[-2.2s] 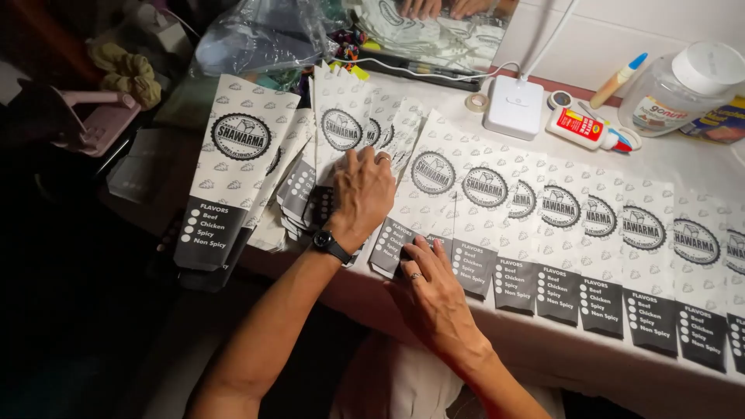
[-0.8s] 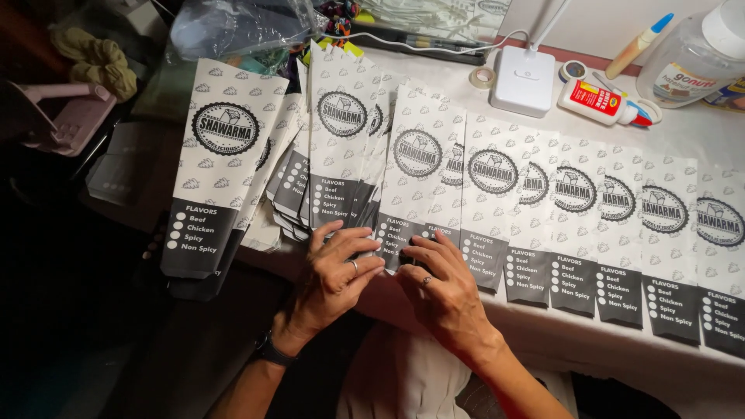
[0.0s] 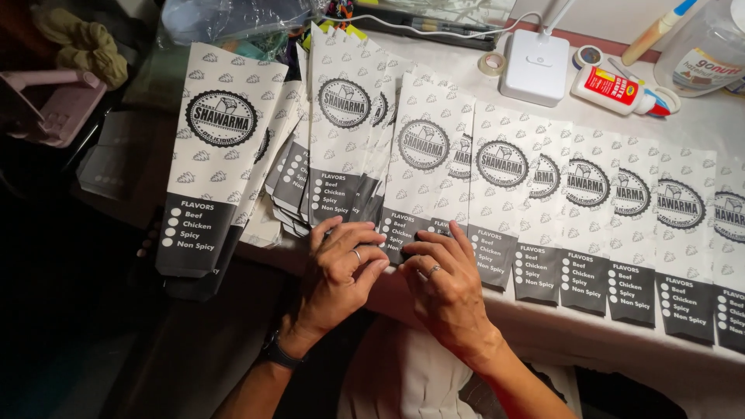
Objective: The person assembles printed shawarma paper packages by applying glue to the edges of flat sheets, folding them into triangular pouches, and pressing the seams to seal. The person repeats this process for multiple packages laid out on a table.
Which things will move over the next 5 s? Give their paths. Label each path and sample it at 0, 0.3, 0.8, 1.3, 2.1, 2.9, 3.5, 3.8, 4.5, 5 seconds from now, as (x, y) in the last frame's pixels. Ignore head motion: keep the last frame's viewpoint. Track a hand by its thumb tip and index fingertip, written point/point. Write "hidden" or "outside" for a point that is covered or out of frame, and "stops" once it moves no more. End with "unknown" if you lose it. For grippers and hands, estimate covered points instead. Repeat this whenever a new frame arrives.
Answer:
white glue bottle with red label and nozzle: (617, 90) (617, 90) (617, 90) (617, 90) (613, 94) outside outside outside outside outside
left hand: (386, 257)/(383, 261) (387, 257)/(380, 262) (398, 260)/(385, 251) (375, 254)/(394, 253) (461, 291)/(474, 288) outside outside outside outside outside
right hand: (407, 262)/(409, 268) (409, 266)/(410, 273) (407, 266)/(410, 263) (426, 267)/(418, 253) (601, 111)/(624, 87) outside outside outside outside outside

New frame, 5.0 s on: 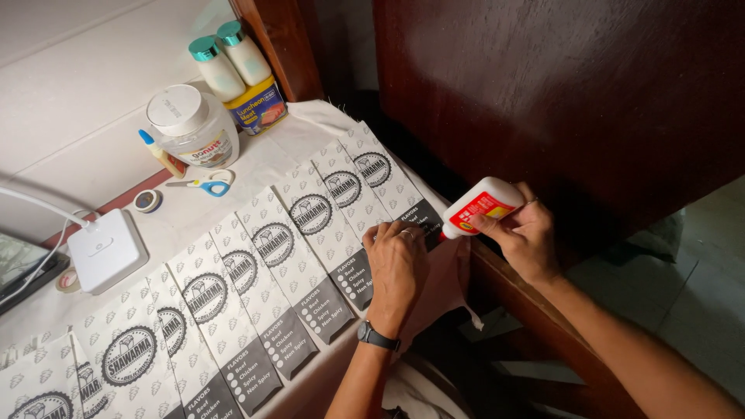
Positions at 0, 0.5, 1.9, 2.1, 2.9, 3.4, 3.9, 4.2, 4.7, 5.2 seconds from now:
white glue bottle with red label and nozzle: (481, 208) (475, 212) (446, 249) (467, 245) (460, 247) (429, 262) (476, 252) (489, 256) (415, 269) (413, 269)
left hand: (421, 239)/(423, 240) (408, 245)/(422, 238) (408, 281)/(394, 269) (399, 278)/(394, 270) (401, 270)/(393, 265) (379, 269)/(391, 264) (394, 286)/(382, 253) (383, 295)/(391, 272) (351, 303)/(349, 271) (372, 309)/(350, 261)
right hand: (481, 218)/(499, 199) (475, 220)/(495, 195) (443, 254)/(465, 234) (464, 246)/(490, 228) (456, 250)/(486, 228) (423, 266)/(447, 242) (482, 250)/(510, 230) (498, 255)/(525, 234) (421, 269)/(446, 244) (423, 269)/(446, 247)

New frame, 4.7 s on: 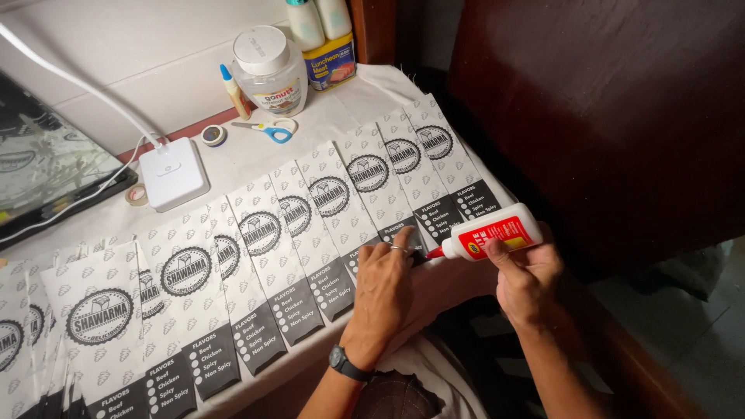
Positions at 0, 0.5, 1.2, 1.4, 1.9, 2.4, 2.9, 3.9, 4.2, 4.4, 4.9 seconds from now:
white glue bottle with red label and nozzle: (491, 235) (492, 234) (500, 241) (475, 247) (504, 239) (438, 258) (453, 253) (440, 261) (475, 252) (432, 264) (374, 291)
left hand: (403, 264)/(409, 233) (423, 273)/(412, 223) (418, 272)/(407, 228) (409, 262)/(406, 227) (400, 259)/(409, 227) (370, 299)/(369, 249) (382, 291)/(365, 250) (361, 280)/(365, 247) (348, 288)/(348, 254) (339, 313)/(330, 270) (328, 325)/(322, 276)
right hand: (481, 243)/(511, 223) (485, 243)/(510, 226) (492, 251)/(519, 235) (460, 259)/(484, 243) (500, 245)/(527, 228) (431, 267)/(448, 251) (448, 260)/(470, 230) (435, 271)/(460, 249) (472, 256)/(492, 237) (434, 273)/(445, 250) (371, 305)/(389, 279)

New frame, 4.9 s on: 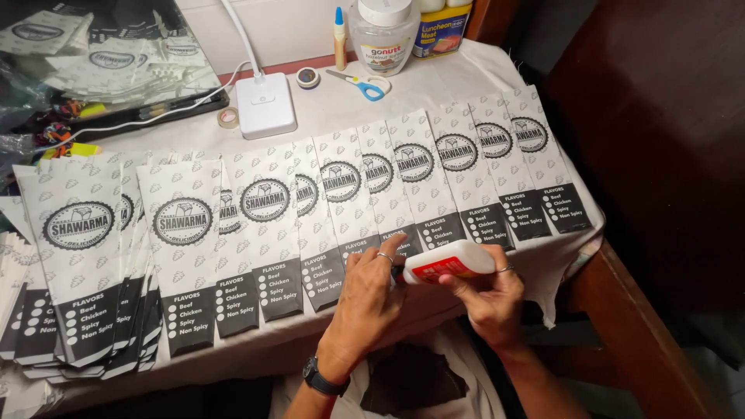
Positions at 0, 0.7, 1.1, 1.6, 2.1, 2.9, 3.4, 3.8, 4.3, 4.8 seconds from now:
white glue bottle with red label and nozzle: (448, 264) (454, 262) (514, 255) (423, 263) (452, 258) (461, 258) (361, 280) (411, 265) (385, 274) (361, 273)
left hand: (393, 286)/(403, 237) (388, 264)/(401, 234) (380, 266)/(392, 235) (357, 298)/(362, 246) (362, 284)/(360, 247) (328, 274)/(327, 245) (312, 318)/(312, 257) (319, 300)/(313, 257) (296, 298)/(312, 258) (277, 316)/(268, 271)
right hand: (443, 277)/(464, 256) (452, 273)/(470, 257) (520, 263)/(527, 242) (422, 275)/(441, 251) (452, 268)/(475, 261) (464, 267)/(487, 244) (359, 297)/(372, 269) (413, 276)/(434, 257) (385, 284)/(404, 259) (362, 283)/(381, 265)

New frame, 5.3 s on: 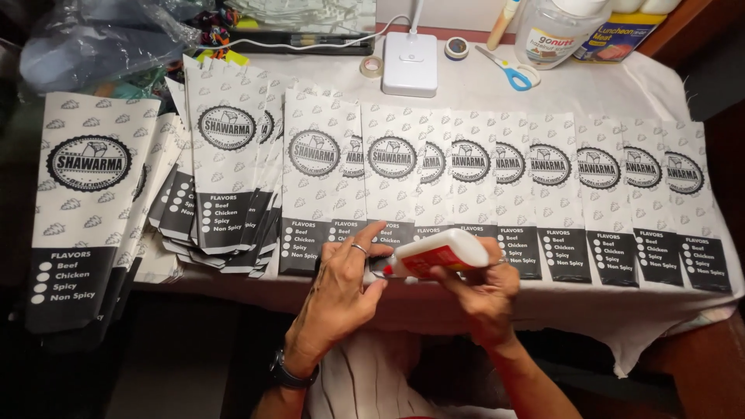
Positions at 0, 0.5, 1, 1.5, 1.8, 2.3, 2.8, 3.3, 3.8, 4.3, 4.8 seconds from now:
white glue bottle with red label and nozzle: (439, 255) (446, 257) (483, 258) (395, 252) (395, 250) (399, 252) (417, 253) (420, 251) (393, 253) (416, 252) (419, 252)
left hand: (380, 283)/(386, 225) (375, 263)/(385, 224) (364, 253)/(374, 221) (338, 287)/(343, 222) (338, 283)/(338, 217) (339, 283)/(338, 218) (344, 273)/(335, 224) (341, 273)/(331, 225) (317, 259)/(335, 247) (315, 257)/(335, 227) (315, 258)/(338, 224)
right hand: (434, 271)/(456, 248) (443, 273)/(465, 248) (485, 267)/(505, 264) (393, 272)/(412, 244) (390, 268)/(410, 240) (396, 270)/(417, 242) (417, 266)/(439, 243) (421, 264)/(446, 247) (389, 269)/(412, 244) (415, 265)/(438, 250) (416, 264)/(442, 247)

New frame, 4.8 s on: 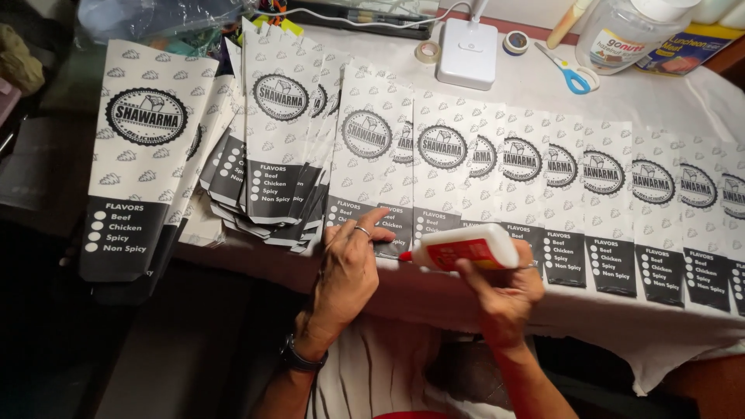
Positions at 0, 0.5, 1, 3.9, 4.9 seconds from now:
white glue bottle with red label and nozzle: (464, 249) (416, 233) (368, 227) (554, 68) (605, 79)
left hand: (360, 243)/(387, 211) (338, 246)/(340, 204) (327, 261)/(328, 194) (575, 339)/(585, 310) (685, 401)/(629, 393)
right hand: (461, 261)/(489, 246) (419, 249)/(441, 227) (377, 243)/(393, 221) (549, 73)/(540, 56) outside

